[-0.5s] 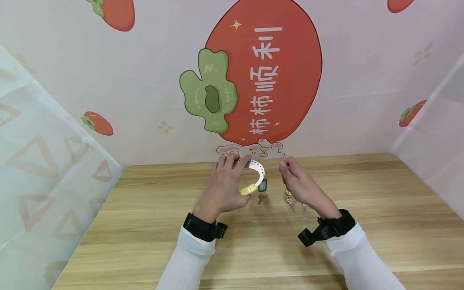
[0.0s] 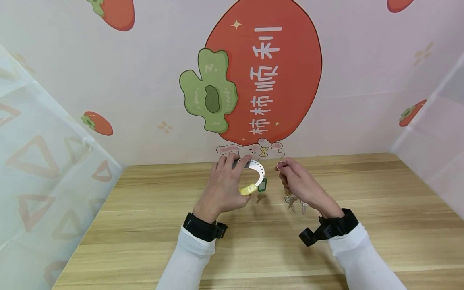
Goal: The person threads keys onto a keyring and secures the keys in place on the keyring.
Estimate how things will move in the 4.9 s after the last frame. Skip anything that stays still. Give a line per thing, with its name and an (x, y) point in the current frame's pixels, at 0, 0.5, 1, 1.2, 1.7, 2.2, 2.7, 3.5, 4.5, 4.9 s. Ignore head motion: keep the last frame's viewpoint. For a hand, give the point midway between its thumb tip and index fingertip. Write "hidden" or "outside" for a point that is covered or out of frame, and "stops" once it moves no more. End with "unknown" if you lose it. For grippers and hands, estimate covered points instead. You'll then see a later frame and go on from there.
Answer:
key with blue tag: (286, 172) (288, 174) (287, 179) (287, 179) (286, 180) (285, 180) (283, 178) (281, 182) stops
right hand: (277, 171) (274, 163) (273, 168) (274, 168) (272, 169) (273, 168) (271, 170) (268, 173) stops

